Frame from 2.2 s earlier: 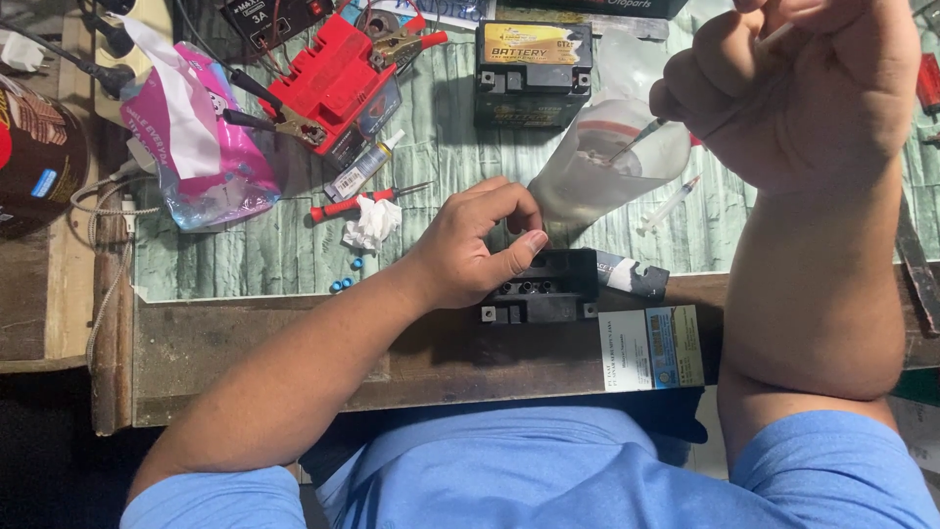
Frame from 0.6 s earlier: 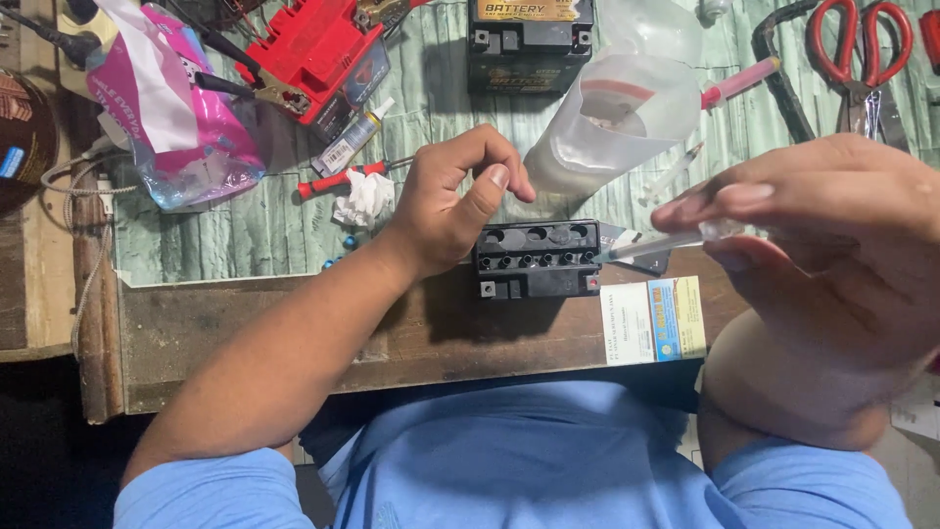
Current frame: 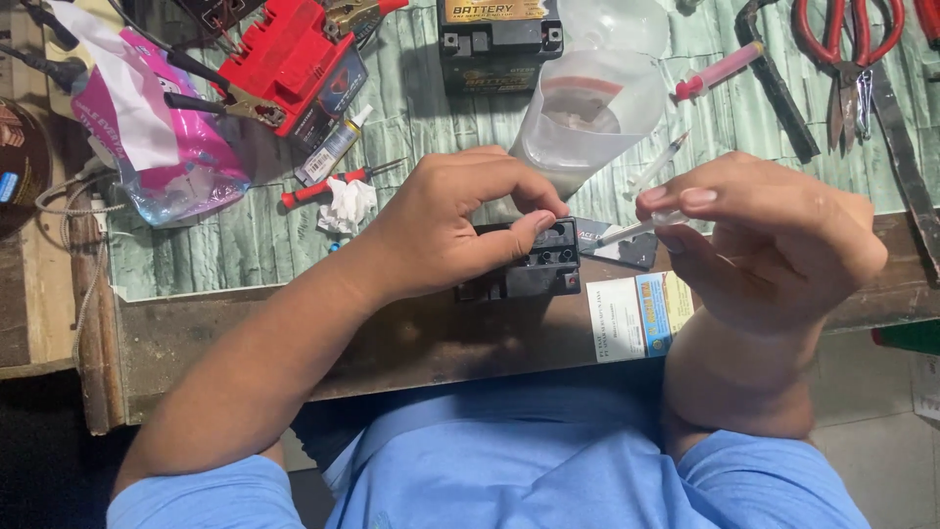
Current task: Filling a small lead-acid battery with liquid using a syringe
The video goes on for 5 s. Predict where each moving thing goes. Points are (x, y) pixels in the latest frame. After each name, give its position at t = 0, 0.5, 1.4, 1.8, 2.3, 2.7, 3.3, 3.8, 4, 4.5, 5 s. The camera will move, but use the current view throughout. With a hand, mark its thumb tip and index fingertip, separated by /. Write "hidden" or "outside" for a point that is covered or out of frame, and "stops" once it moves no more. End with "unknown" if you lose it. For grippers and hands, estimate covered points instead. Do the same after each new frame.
thin clear syringe with white plunger: (634, 231) (607, 235) (597, 242) (596, 241) (600, 232) (598, 234) (599, 232) (599, 227) stops
left hand: (550, 219)/(559, 213) (582, 247)/(612, 223) (569, 255)/(587, 243) (565, 254)/(587, 240) (565, 254)/(591, 236) (565, 255)/(588, 212) (568, 254)/(574, 210) (568, 254)/(570, 210) stops
right hand: (654, 221)/(687, 197) (620, 238)/(641, 213) (603, 250)/(623, 231) (610, 241)/(633, 232) (614, 222)/(652, 206) (635, 217)/(680, 188) (661, 188)/(746, 166) (673, 160)/(764, 145) (681, 163)/(775, 147) (676, 191)/(749, 137) (611, 247)/(661, 138)

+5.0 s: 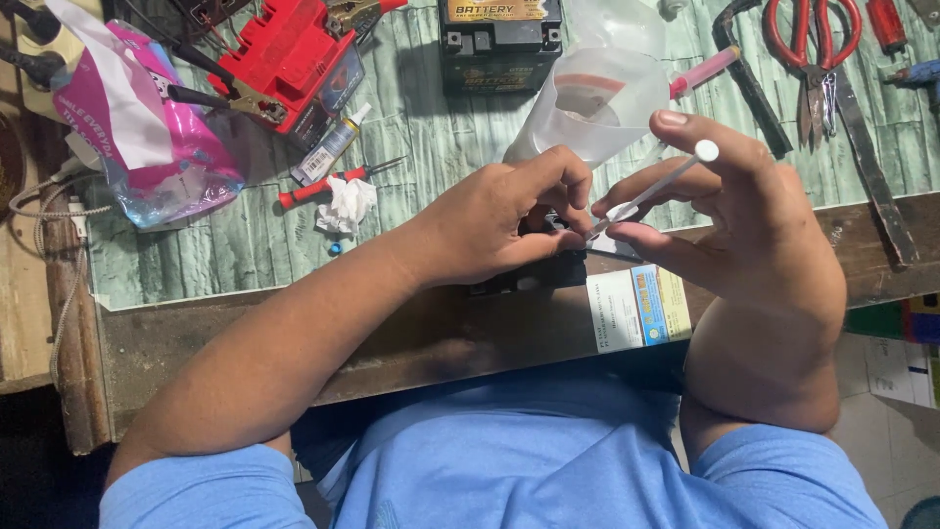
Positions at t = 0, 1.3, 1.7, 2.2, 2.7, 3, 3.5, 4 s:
thin clear syringe with white plunger: (615, 216) (758, 49) (712, 57) (703, 64) (787, 173) (623, 213) (602, 229) (609, 232)
left hand: (578, 246)/(576, 206) (533, 212)/(517, 209) (533, 213)/(518, 210) (532, 213)/(517, 210) (528, 199)/(524, 210) (535, 200)/(525, 210) (568, 229)/(560, 232) (576, 243)/(591, 237)
right hand: (618, 237)/(672, 128) (904, 9)/(854, 5) (765, 14)/(757, 25) (756, 18)/(802, 9) (847, 153)/(859, 138) (650, 200)/(686, 174) (618, 231)/(650, 200) (623, 234)/(659, 207)

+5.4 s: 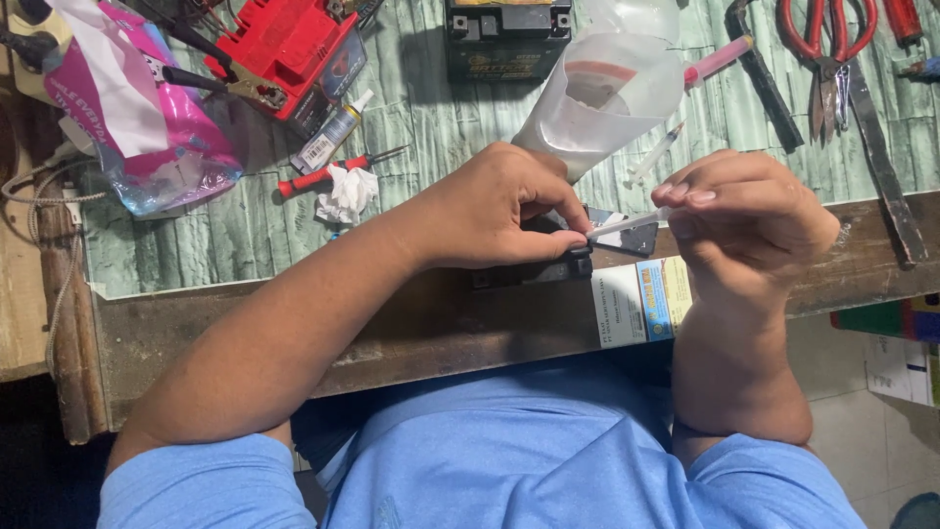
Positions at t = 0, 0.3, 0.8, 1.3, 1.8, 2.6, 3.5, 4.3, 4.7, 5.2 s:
thin clear syringe with white plunger: (624, 225) (628, 225) (633, 225) (636, 224) (638, 224) (639, 224) (642, 223) (630, 227) (704, 190) (783, 46)
left hand: (583, 244)/(584, 240) (582, 244)/(585, 240) (583, 245)/(581, 240) (583, 245)/(580, 241) (582, 245)/(580, 242) (581, 245)/(578, 243) (581, 244)/(579, 242) (576, 247)/(563, 225) (586, 235)/(532, 200) (587, 229)/(525, 215)
right hand: (671, 218)/(697, 204) (681, 228)/(739, 189) (706, 200)/(796, 174) (734, 193)/(836, 168) (761, 186)/(864, 158) (808, 175)/(902, 146) (732, 224)/(818, 126) (877, 178)/(689, 189) outside/(831, 154) outside

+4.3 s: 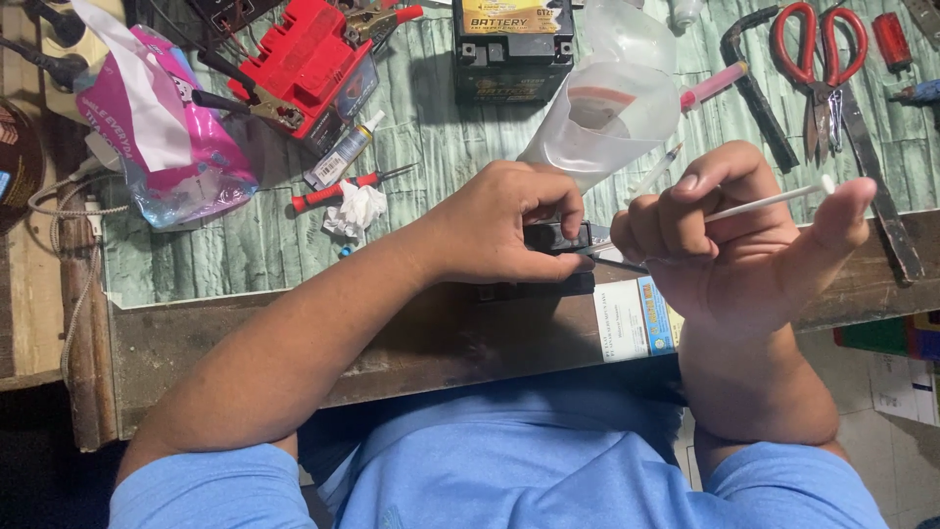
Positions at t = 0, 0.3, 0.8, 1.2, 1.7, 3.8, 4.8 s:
thin clear syringe with white plunger: (632, 241) (701, 207) (775, 73) (732, 90) (723, 92) (787, 208) (631, 243)
left hand: (579, 261)/(567, 240) (589, 249)/(537, 215) (590, 243)/(530, 229) (587, 239)/(528, 232) (588, 238)/(528, 233) (539, 201)/(530, 222) (544, 208)/(538, 222)
right hand: (862, 197)/(687, 206) outside/(820, 175) (936, 121)/outside (928, 62)/(891, 100) (937, 72)/(880, 74) outside/(931, 265) (760, 209)/(724, 196)

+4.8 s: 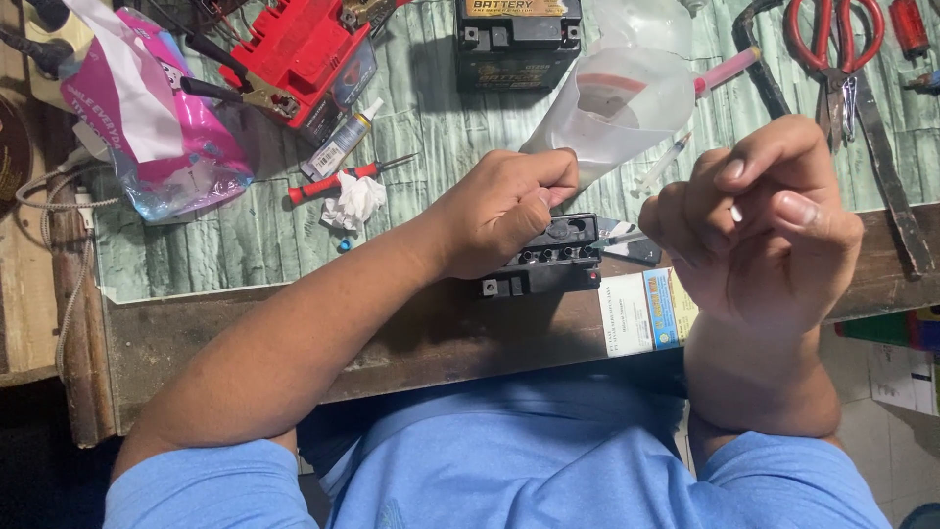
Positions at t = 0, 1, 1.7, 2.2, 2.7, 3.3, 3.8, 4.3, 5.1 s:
left hand: (550, 200)/(542, 213) (583, 257)/(593, 245) (591, 258)/(592, 247) (591, 258)/(592, 250) (589, 258)/(586, 250) (590, 257)/(583, 254) stops
right hand: (779, 202)/(740, 188) (710, 230)/(705, 230) (698, 241)/(702, 232) (684, 236)/(707, 228) (685, 241)/(724, 218) (706, 235)/(780, 203) (735, 226)/(821, 196) (759, 226)/(850, 197) (801, 228)/(905, 163)

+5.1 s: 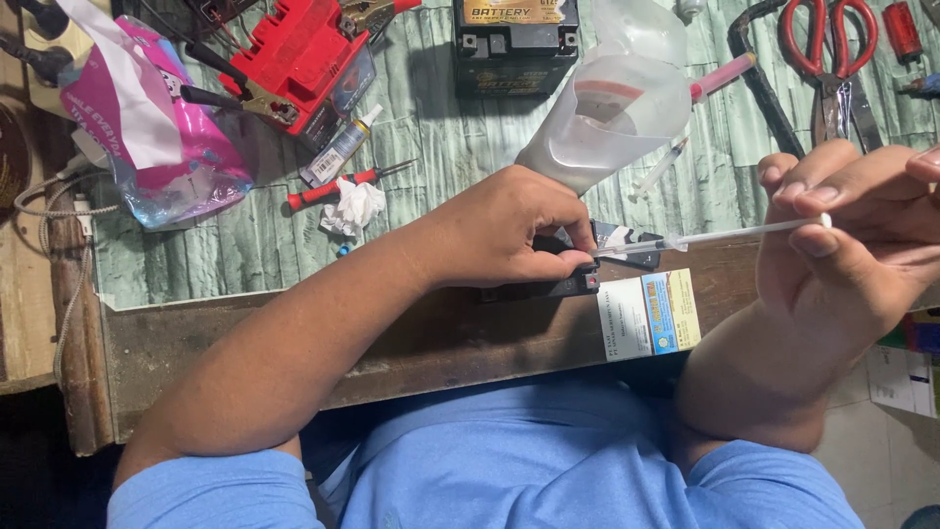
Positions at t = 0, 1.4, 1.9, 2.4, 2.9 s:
right hand: (800, 231)/(903, 167) (811, 233)/(910, 180) (808, 234)/(907, 181) (810, 231)/(906, 181) (809, 231)/(894, 191)

